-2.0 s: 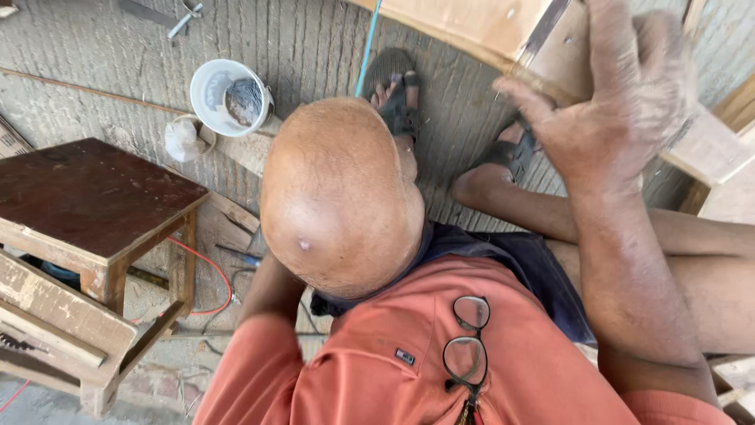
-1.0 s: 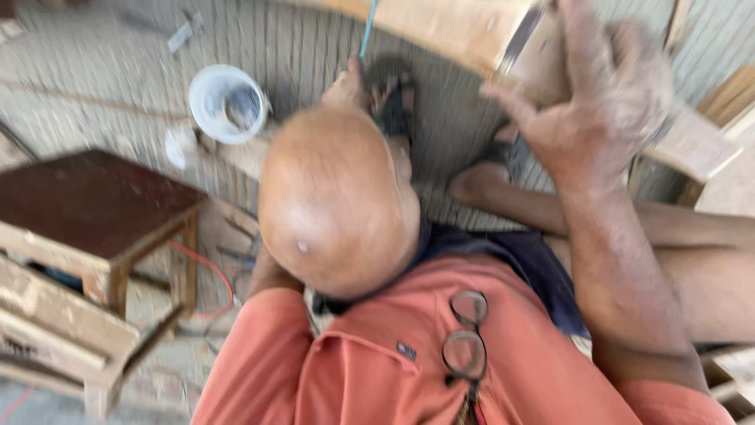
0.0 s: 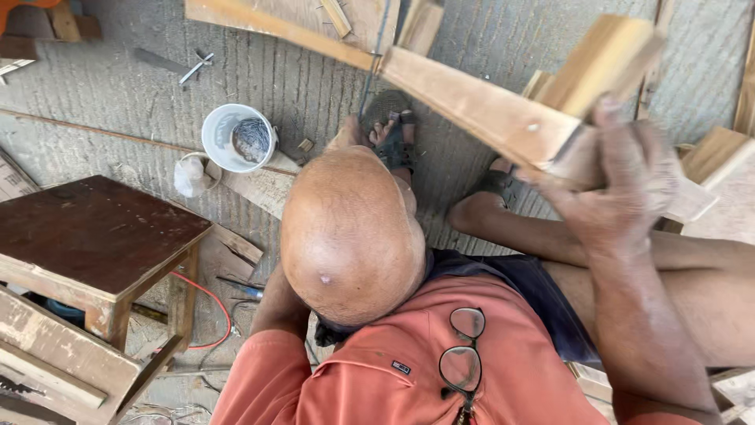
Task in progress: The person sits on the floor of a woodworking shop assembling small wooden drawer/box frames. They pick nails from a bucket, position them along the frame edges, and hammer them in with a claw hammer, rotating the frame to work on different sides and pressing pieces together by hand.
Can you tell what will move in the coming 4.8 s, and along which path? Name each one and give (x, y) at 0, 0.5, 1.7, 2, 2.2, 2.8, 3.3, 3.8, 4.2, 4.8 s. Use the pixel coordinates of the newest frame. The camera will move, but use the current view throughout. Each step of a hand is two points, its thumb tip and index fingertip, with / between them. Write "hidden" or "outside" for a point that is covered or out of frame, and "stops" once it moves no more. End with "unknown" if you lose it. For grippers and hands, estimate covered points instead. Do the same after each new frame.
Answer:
small wooden stool-like frame with plywood panel: (519, 124) (510, 57) (508, 40) (553, 63) (559, 78) (583, 101) (598, 82) (559, 82) (588, 108) (600, 114)
long thin wooden trim strip: (283, 31) (283, 31) (283, 31) (283, 31) (283, 31) (194, 53) (183, 39) outside (745, 138) (754, 174)
blue hacksaw blade: (376, 53) (383, 34) (356, 80) (356, 96) (357, 107) (321, 165) stops
left hand: (369, 165)/(353, 145) (375, 101)/(366, 81) (348, 187)/(345, 186) (350, 191)/(348, 190) (341, 175)/(339, 174) (347, 133)/(344, 130) (340, 141)/(336, 136) (398, 35)/outside (490, 65)/(506, 22) (495, 76)/(516, 36)
right hand: (519, 168)/(591, 98) (533, 117)/(605, 22) (513, 40)/outside (585, 98)/(708, 5) (593, 115)/(729, 38) (624, 162)/outside (655, 157)/outside outside outside (627, 149)/(672, 130)

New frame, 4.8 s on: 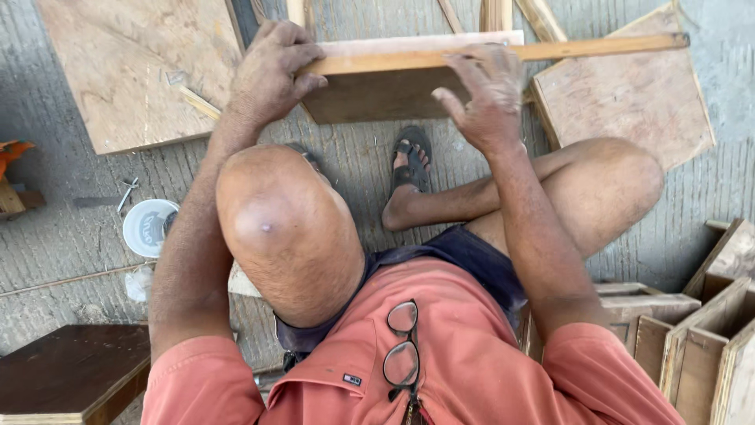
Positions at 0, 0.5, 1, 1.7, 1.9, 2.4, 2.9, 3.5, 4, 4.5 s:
small wooden stool-like frame with plywood panel: (407, 77) (378, 75) (380, 75) (366, 75) (367, 75) (365, 75) (364, 75) (372, 79) (376, 94) (376, 93)
long thin wooden trim strip: (495, 54) (423, 63) (392, 68) (325, 82) (316, 85) (311, 86) (308, 88) (332, 79) (405, 72) (421, 65)
left hand: (323, 86)/(318, 54) (282, 78)/(265, 49) (308, 75)/(296, 58) (325, 74)/(310, 58) (327, 75)/(314, 63) (326, 75)/(318, 64) (325, 78)/(311, 69) (317, 79)/(312, 63) unknown
right hand: (444, 92)/(456, 63) (426, 68)/(421, 53) (431, 75)/(423, 52) (423, 65)/(409, 42) (427, 64)/(415, 40) (423, 66)/(412, 43) (427, 65)/(417, 42) (411, 71)/(399, 53) (404, 84)/(399, 62) (406, 83)/(402, 63)

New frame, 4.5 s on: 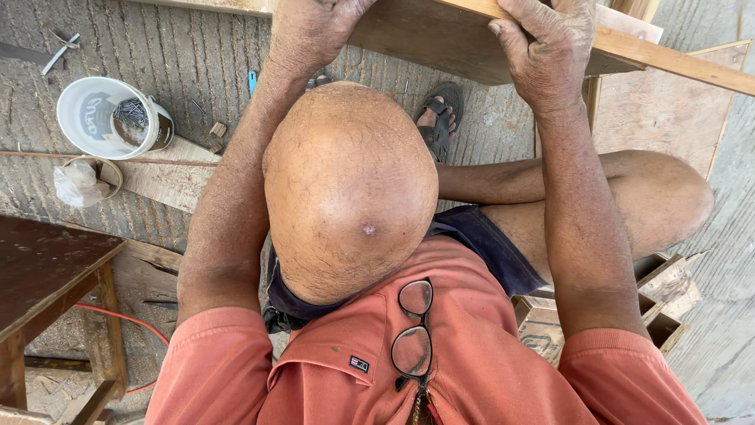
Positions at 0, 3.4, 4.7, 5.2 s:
small wooden stool-like frame with plywood panel: (454, 33) (457, 42) (432, 16) (435, 12)
long thin wooden trim strip: (602, 39) (563, 39) (545, 39) (550, 37)
right hand: (496, 33)/(506, 6) (426, 26)/(430, 13) (439, 27)/(437, 18) (440, 25)/(439, 14)

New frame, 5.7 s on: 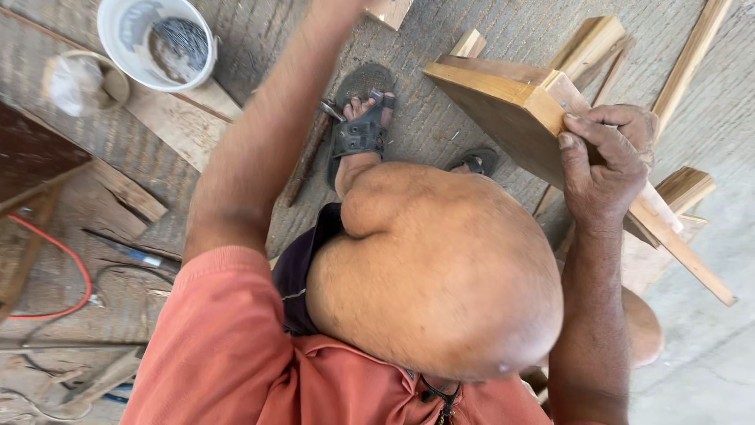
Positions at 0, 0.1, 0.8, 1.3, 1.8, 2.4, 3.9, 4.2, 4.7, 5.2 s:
small wooden stool-like frame with plywood panel: (537, 118) (543, 124) (555, 144) (578, 164) (580, 164) (579, 168) (592, 184) (598, 188) (602, 189) (596, 187)
long thin wooden trim strip: (637, 201) (632, 197) (639, 205) (634, 199) (630, 198) (625, 199) (637, 214) (639, 215) (653, 226) (656, 229)
left hand: (460, 2)/(465, 9) (487, 32)/(493, 39) (494, 102)/(522, 78) (492, 84)/(504, 66) (482, 109)/(502, 77) (480, 108)/(496, 86) (525, 99)/(534, 93) (525, 105)/(540, 103) (514, 105)/(546, 108) (525, 105)/(550, 108)
right hand: (563, 134)/(568, 127) (568, 137)/(573, 129) (563, 128)/(564, 124) (533, 124)/(554, 107) (529, 123)/(550, 108) (530, 128)/(545, 111) (526, 113)/(538, 97) stops

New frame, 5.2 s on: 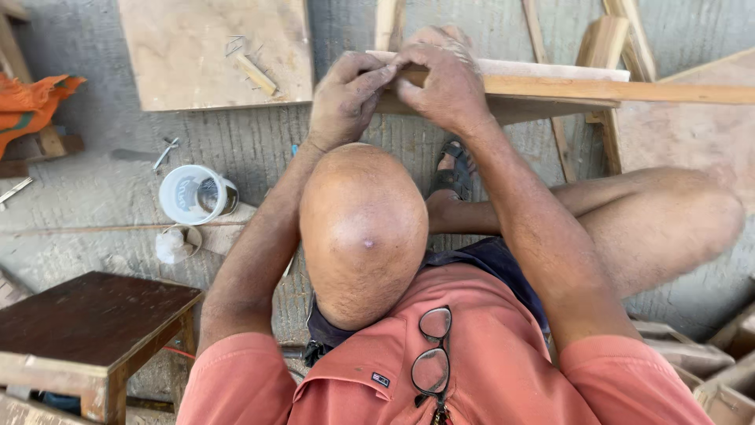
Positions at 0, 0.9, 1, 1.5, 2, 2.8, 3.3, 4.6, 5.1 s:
small wooden stool-like frame with plywood panel: (495, 94) (495, 93) (493, 94) (447, 98) (494, 93) (496, 99) (495, 96) (470, 99) (477, 93)
long thin wooden trim strip: (578, 89) (537, 87) (529, 87) (507, 80) (541, 86) (541, 88) (541, 83) (549, 91) (545, 91)
claw hammer with dark wooden handle: (303, 180) (303, 180) (303, 180) (296, 217) (287, 105) (337, 88) (310, 78) (341, 80) (334, 83)
left hand: (384, 81)/(392, 70) (318, 176)/(301, 158) (322, 191)/(301, 175) (315, 187)/(309, 188) (298, 145)/(286, 130) (322, 144)/(306, 87) (328, 111)/(299, 82) (370, 71)/(351, 47) (372, 67)/(356, 51)
right hand: (399, 84)/(399, 72) (395, 83)/(401, 75) (396, 85)/(401, 75) (408, 77)/(410, 67) (394, 79)/(399, 73) (387, 86)/(398, 74) (388, 82)/(395, 72) (538, 113)/(546, 86) (426, 90)/(436, 61)

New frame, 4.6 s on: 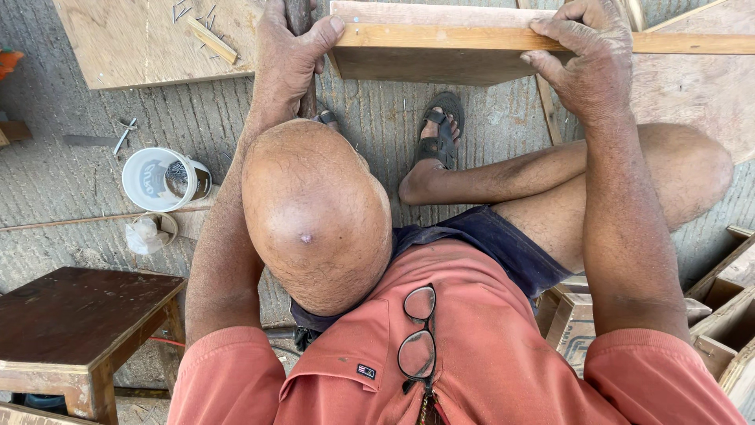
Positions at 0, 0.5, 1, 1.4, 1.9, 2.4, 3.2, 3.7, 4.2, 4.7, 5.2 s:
small wooden stool-like frame with plywood panel: (454, 53) (462, 46) (466, 45) (471, 43) (478, 41) (478, 40) (480, 43) (492, 50) stops
long thin wooden trim strip: (543, 39) (538, 38) (515, 33) (514, 33) (515, 32) (515, 31) (515, 26) (520, 33) (519, 35) (517, 38) (510, 35)
claw hammer with dark wooden handle: (301, 29) (302, 32) (298, 50) (297, 50) (314, 41) (309, 38) (261, 55) (303, 56) (303, 55) (224, 48) (1, 139)
left hand: (339, 24)/outside (342, 19)/(322, 1) (315, 16)/(318, 26) (338, 53)/(301, 17) (350, 50)/(313, 18) (351, 48)/(318, 16) (285, 95)/(249, 54) (279, 112)/(256, 56) (275, 115)/(256, 52) (227, 117)/(207, 73) (174, 128)/(159, 97)
right hand: (529, 66)/(539, 34) (405, 44)/(415, 10) (398, 17)/(400, 7) (402, 18)/(406, 9) (402, 21)/(408, 3) (401, 21)/(408, 9) (384, 46)/outside (386, 61)/(403, 16) (387, 60)/(406, 18) (383, 63)/(399, 18) (378, 62)/(391, 5)

